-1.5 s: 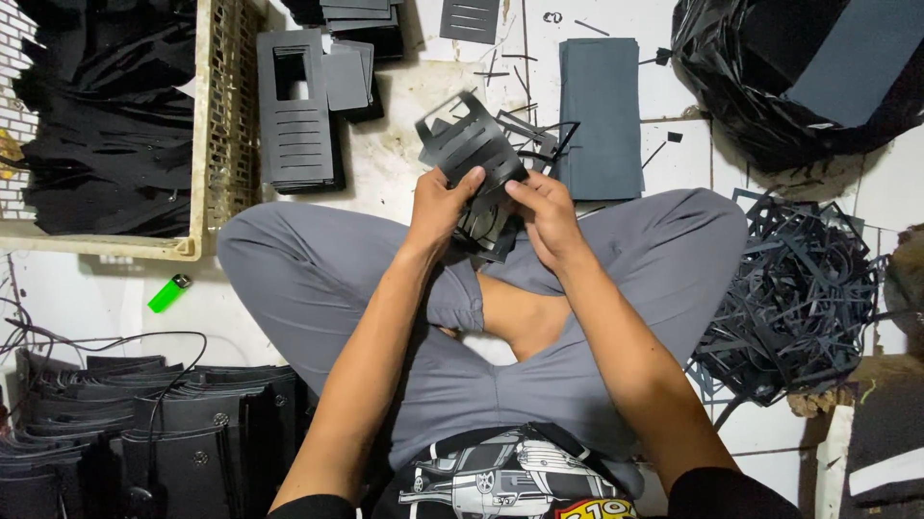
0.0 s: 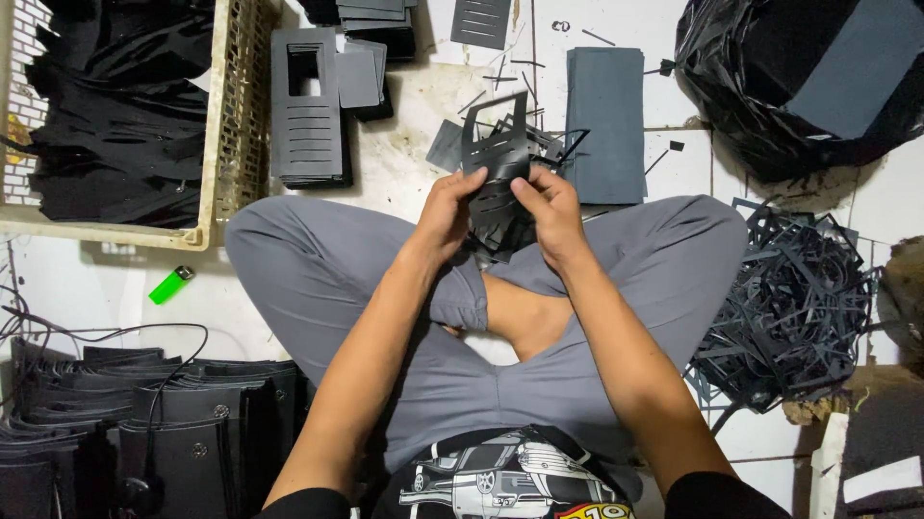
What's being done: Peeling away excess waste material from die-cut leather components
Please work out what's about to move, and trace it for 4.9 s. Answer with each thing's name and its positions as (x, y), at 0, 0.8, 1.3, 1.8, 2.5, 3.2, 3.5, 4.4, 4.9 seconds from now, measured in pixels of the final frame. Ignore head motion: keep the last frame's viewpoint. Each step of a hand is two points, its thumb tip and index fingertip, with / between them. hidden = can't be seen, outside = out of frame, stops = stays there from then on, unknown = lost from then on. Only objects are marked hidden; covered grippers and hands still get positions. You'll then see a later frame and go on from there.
slotted black leather panel with window: (495, 159) (489, 158) (487, 162) (506, 176) (502, 160) (494, 149) (485, 163) (500, 171) (493, 162)
left hand: (483, 165)/(490, 177) (489, 173)/(494, 182) (480, 163)/(483, 182) (492, 172)/(491, 186) (483, 173)/(485, 187) (492, 178)/(485, 198) (472, 168)/(467, 193) (474, 166)/(486, 176) (487, 183)/(486, 202)
right hand: (513, 181)/(514, 174) (512, 185)/(522, 165) (537, 176)/(532, 175) (523, 179)/(518, 173) (504, 179)/(504, 173) (501, 185)/(508, 178) (565, 164)/(556, 164) (511, 184)/(526, 154) (509, 178)/(506, 176)

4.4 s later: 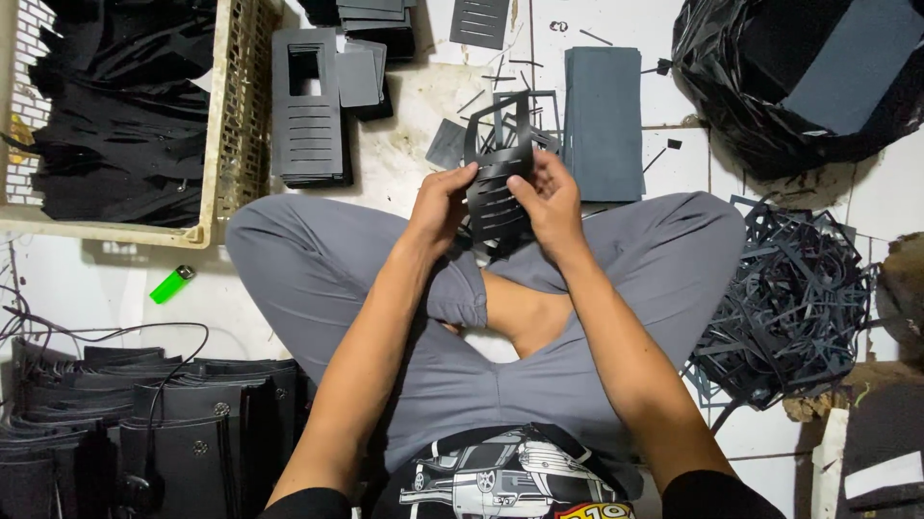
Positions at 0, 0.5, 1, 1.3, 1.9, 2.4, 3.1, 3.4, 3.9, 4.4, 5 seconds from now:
slotted black leather panel with window: (497, 169) (490, 160) (481, 143) (472, 139) (467, 167) (306, 97) (300, 106) stops
small leather rectangle cutout: (448, 143) (448, 143) (448, 143) (448, 143) (448, 143) (448, 143) (448, 143) (448, 143) (433, 123) (359, 74) (359, 74)
left hand: (471, 164)/(483, 174) (484, 181)/(484, 200) (461, 165)/(460, 188) (448, 153)/(454, 134) (413, 148)/(430, 129) (416, 140)/(430, 129) (470, 161)/(478, 154) (480, 185)/(480, 192) (388, 141)/(395, 135) (379, 143)/(381, 135) (470, 162)/(460, 151)
right hand: (508, 181)/(522, 151) (505, 174)/(503, 172) (562, 156)/(553, 168) (550, 158)/(523, 162) (497, 190)/(503, 160) (337, 114)/(346, 87) (320, 117)/(328, 101) (424, 102)/(413, 92) (428, 115)/(434, 112) (357, 24)/outside (519, 200)/(537, 181)

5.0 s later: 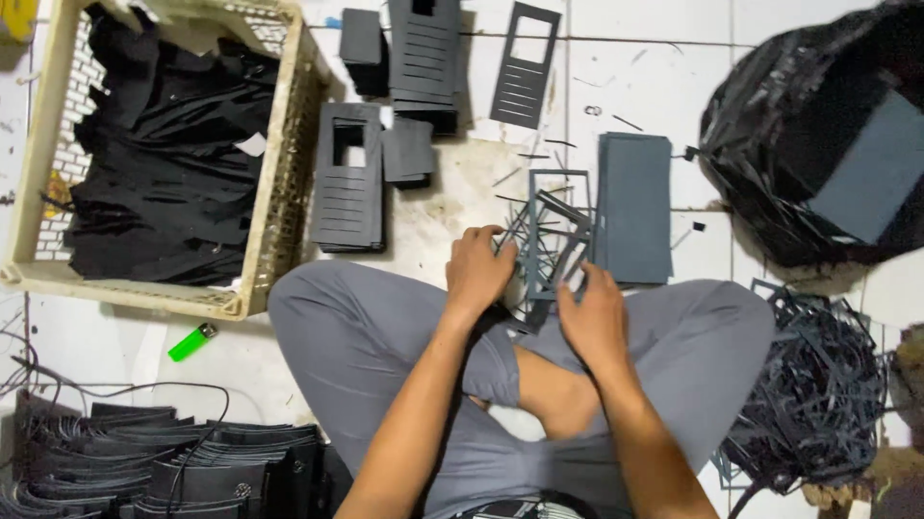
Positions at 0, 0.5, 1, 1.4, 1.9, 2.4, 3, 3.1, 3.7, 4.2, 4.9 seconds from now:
bunch of leather offcut strips: (546, 248) (516, 232) (522, 227) (523, 223) (779, 320) (826, 394) stops
die-cut leather sheet with blue-grey backing: (634, 208) (634, 208) (634, 208) (634, 208) (634, 208) (634, 208) (634, 208) (634, 208) (632, 204) (636, 209) (517, 230)
left hand: (512, 247)/(500, 232) (504, 250)/(486, 234) (516, 245)/(514, 224) (540, 244)/(529, 228) (873, 396)/(861, 353) (892, 409)/(897, 385) (560, 267)/(566, 260) (544, 253)/(550, 245) (560, 253)/(566, 247) (561, 247)/(567, 247) (485, 210)/(508, 214)
right hand: (559, 287)/(576, 268) (521, 299)/(526, 274) (527, 247)/(545, 232) (536, 255)/(536, 231) (856, 407)/(870, 366) outside (690, 257)/(702, 245) (651, 239)/(677, 223) (629, 232)/(674, 205) (638, 237)/(650, 214) (578, 278)/(588, 253)

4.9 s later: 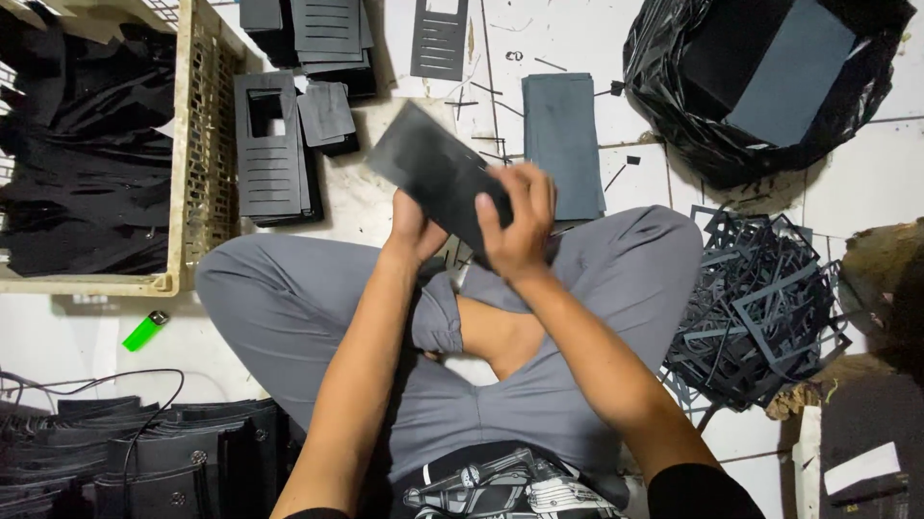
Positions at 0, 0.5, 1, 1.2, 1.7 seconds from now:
die-cut leather sheet with blue-grey backing: (442, 176) (462, 186) stops
left hand: (407, 159)/(436, 163) (433, 157)/(446, 167) (444, 160)/(454, 172) (427, 156)/(444, 170) (445, 170)/(447, 176)
right hand: (475, 199)/(483, 174) (486, 178)/(484, 170) (480, 182)/(481, 169) (478, 176)/(472, 168) (483, 184)/(477, 179)

